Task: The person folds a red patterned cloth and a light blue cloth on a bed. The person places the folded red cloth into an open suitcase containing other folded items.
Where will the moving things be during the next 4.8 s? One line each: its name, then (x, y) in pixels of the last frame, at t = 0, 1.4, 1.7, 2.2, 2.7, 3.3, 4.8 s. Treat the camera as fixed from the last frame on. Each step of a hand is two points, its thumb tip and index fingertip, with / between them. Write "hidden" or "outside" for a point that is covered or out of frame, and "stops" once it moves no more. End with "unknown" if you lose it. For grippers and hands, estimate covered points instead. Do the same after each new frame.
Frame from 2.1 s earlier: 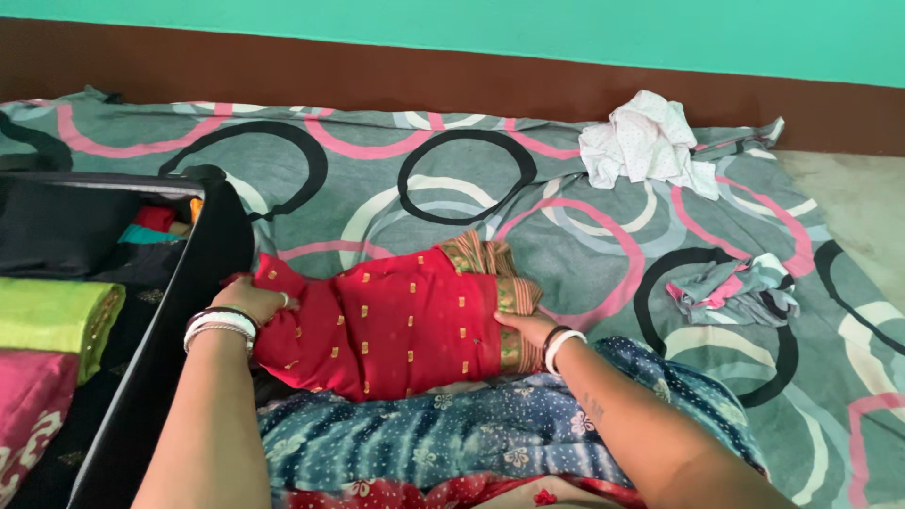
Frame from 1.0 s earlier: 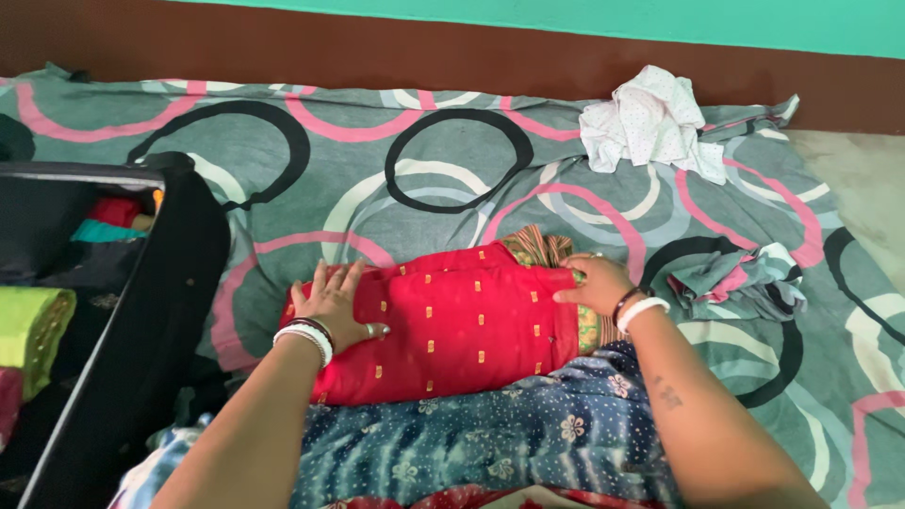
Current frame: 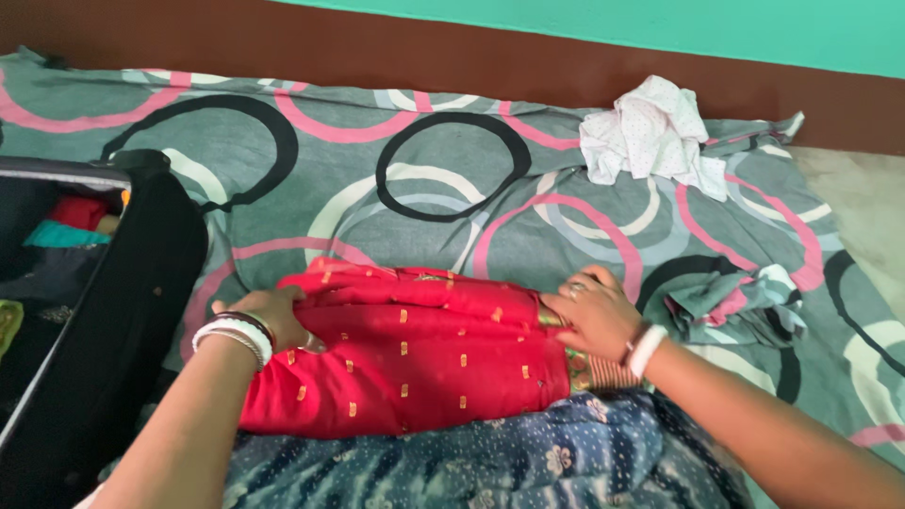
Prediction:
red patterned cloth with gold border: (424, 351) (432, 356) (428, 339) (423, 342) (447, 267) (438, 321) (451, 314)
left hand: (323, 351)/(300, 293) (296, 344)/(291, 311) (317, 314)/(298, 283) (317, 325)/(312, 297) (296, 293)/(305, 285) (302, 370)/(303, 336) (389, 365)/(401, 356)
right hand: (558, 338)/(545, 299) (582, 334)/(578, 330) (548, 295)/(547, 291) (542, 310)/(524, 267) (579, 298)/(556, 263) (565, 374)/(566, 345) (382, 304)/(384, 299)

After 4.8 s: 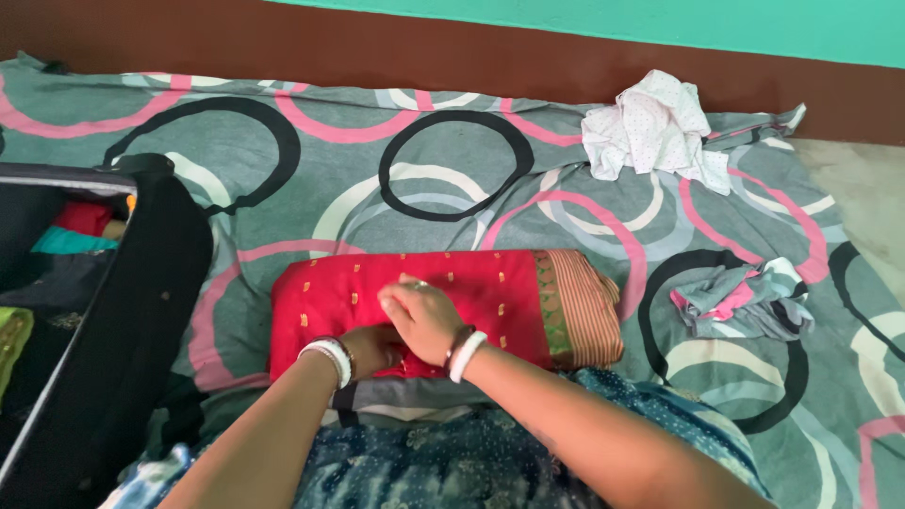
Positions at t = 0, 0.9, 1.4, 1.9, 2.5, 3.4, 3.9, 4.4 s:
red patterned cloth with gold border: (450, 308) (448, 315) (437, 313) (442, 315) (435, 321) (438, 319) (444, 320) (434, 318)
left hand: (390, 360)/(401, 351) (428, 302)/(424, 274) (359, 318)/(325, 284) (446, 347)/(435, 298) (327, 297)/(280, 272) (352, 315)/(313, 285) (434, 354)/(423, 305) (314, 292)/(263, 270)
right hand: (380, 301)/(382, 296) (500, 260)/(513, 235) (562, 278)/(575, 268) (426, 337)/(428, 290) (551, 277)/(575, 264) (526, 282)/(547, 265) (427, 343)/(432, 298) (553, 268)/(580, 258)

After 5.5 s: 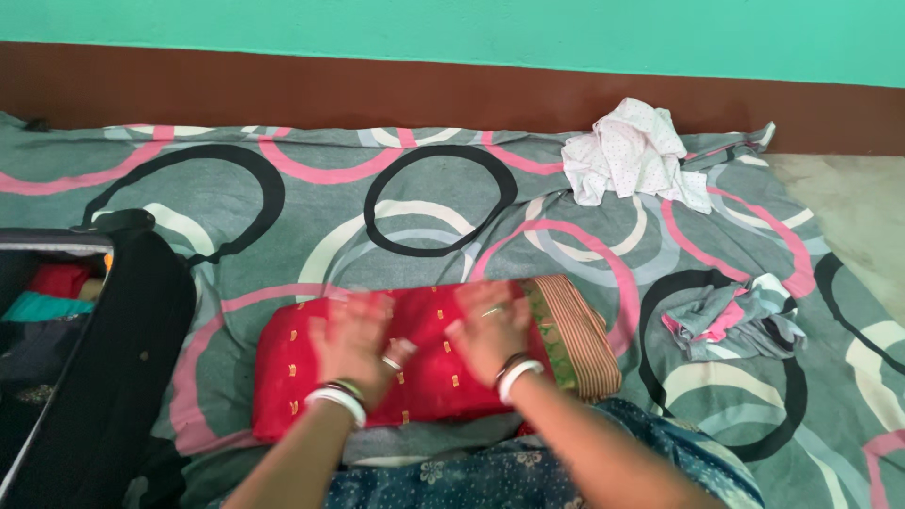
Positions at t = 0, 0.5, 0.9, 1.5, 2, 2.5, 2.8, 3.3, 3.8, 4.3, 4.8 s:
left hand: (410, 348)/(384, 305) (359, 360)/(327, 323) (396, 347)/(369, 305) (339, 359)/(302, 331) (432, 384)/(420, 329) (316, 356)/(274, 337) (387, 346)/(356, 301) (368, 364)/(331, 324) (440, 383)/(427, 326) (370, 385)/(328, 331) (422, 369)/(399, 315)
right hand: (457, 332)/(468, 299) (474, 334)/(485, 297) (472, 324)/(491, 301) (513, 316)/(534, 290) (425, 370)/(426, 325) (562, 311)/(578, 301) (469, 326)/(482, 293) (499, 320)/(517, 288) (435, 355)/(439, 313) (470, 348)/(485, 301) (466, 341)/(479, 299)

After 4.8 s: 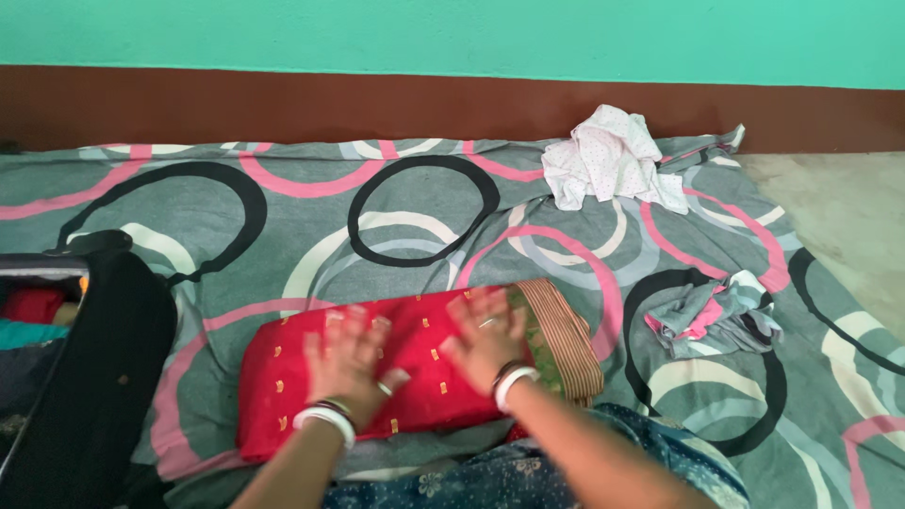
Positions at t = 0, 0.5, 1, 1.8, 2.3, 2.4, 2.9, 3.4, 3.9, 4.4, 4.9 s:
red patterned cloth with gold border: (417, 366) (413, 364) (419, 366) (408, 359) (417, 361) (416, 363) (410, 360) (414, 366) (403, 364) (406, 347) (733, 190)
left hand: (404, 376)/(378, 322) (360, 389)/(325, 342) (402, 373)/(374, 322) (288, 361)/(233, 347) (414, 407)/(402, 346) (394, 398)/(374, 340) (292, 359)/(231, 340) (386, 393)/(360, 341) (297, 372)/(240, 342) (308, 369)/(245, 335) (341, 344)/(295, 323)
right hand: (447, 345)/(459, 303) (451, 345)/(460, 307) (449, 350)/(452, 310) (515, 317)/(537, 297) (412, 394)/(415, 340) (417, 390)/(416, 339) (522, 314)/(561, 293) (444, 360)/(452, 314) (514, 321)/(541, 311) (526, 290)/(510, 294) (812, 81)/(788, 81)

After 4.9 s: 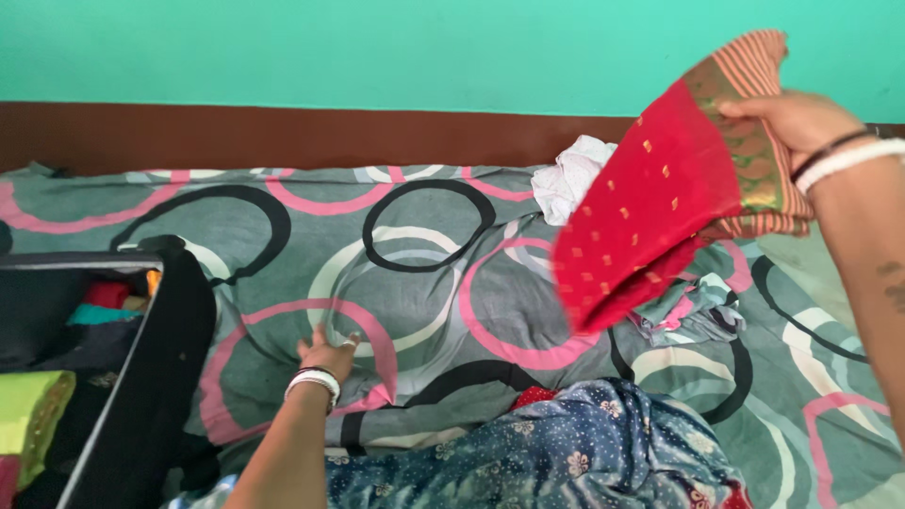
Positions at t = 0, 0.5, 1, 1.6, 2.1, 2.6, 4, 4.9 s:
red patterned cloth with gold border: (672, 191) (504, 335) (455, 356) (426, 359) (416, 363) (417, 367) (444, 355) (421, 374)
left hand: (357, 337)/(316, 321) (359, 322)/(353, 330) (345, 352)/(313, 342) (389, 335)/(367, 299) (386, 374)/(350, 341) (421, 398)/(389, 348) (343, 362)/(344, 368) (370, 332)/(339, 273)
right hand: (715, 108)/(703, 109) (390, 345)/(370, 297) (346, 389)/(341, 379) (433, 305)/(431, 292) (507, 334)/(518, 310) (407, 371)/(402, 332) (389, 324)/(372, 328) (377, 351)/(336, 374)

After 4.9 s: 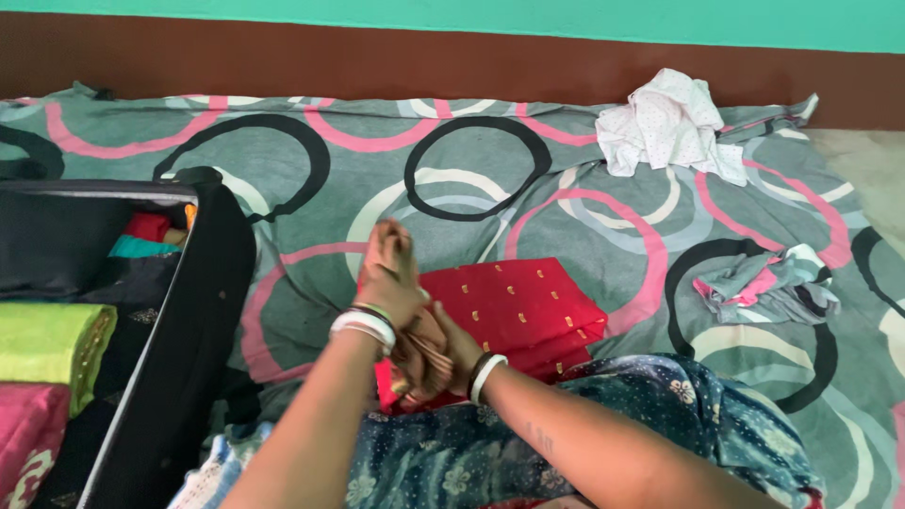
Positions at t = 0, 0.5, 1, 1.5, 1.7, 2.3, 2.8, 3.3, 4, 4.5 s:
red patterned cloth with gold border: (481, 328) (488, 316) (487, 320) (493, 324) (490, 319) (496, 311) (476, 321) (492, 324) (480, 336) (477, 340)
left hand: (428, 281)/(401, 217) (510, 337)/(453, 282) (519, 387)/(490, 322) (530, 417)/(510, 357) (536, 418)/(533, 403) (451, 294)/(435, 296) (474, 283)/(438, 259) (519, 330)/(493, 283) (519, 376)/(497, 300) (439, 288)/(435, 292)
right hand: (435, 301)/(393, 320) (459, 263)/(453, 245) (413, 309)/(403, 278) (436, 311)/(435, 274) (463, 342)/(461, 298) (466, 340)/(462, 326) (453, 326)/(435, 331) (524, 266)/(520, 268) (501, 306)/(521, 283) (511, 303)/(494, 304)

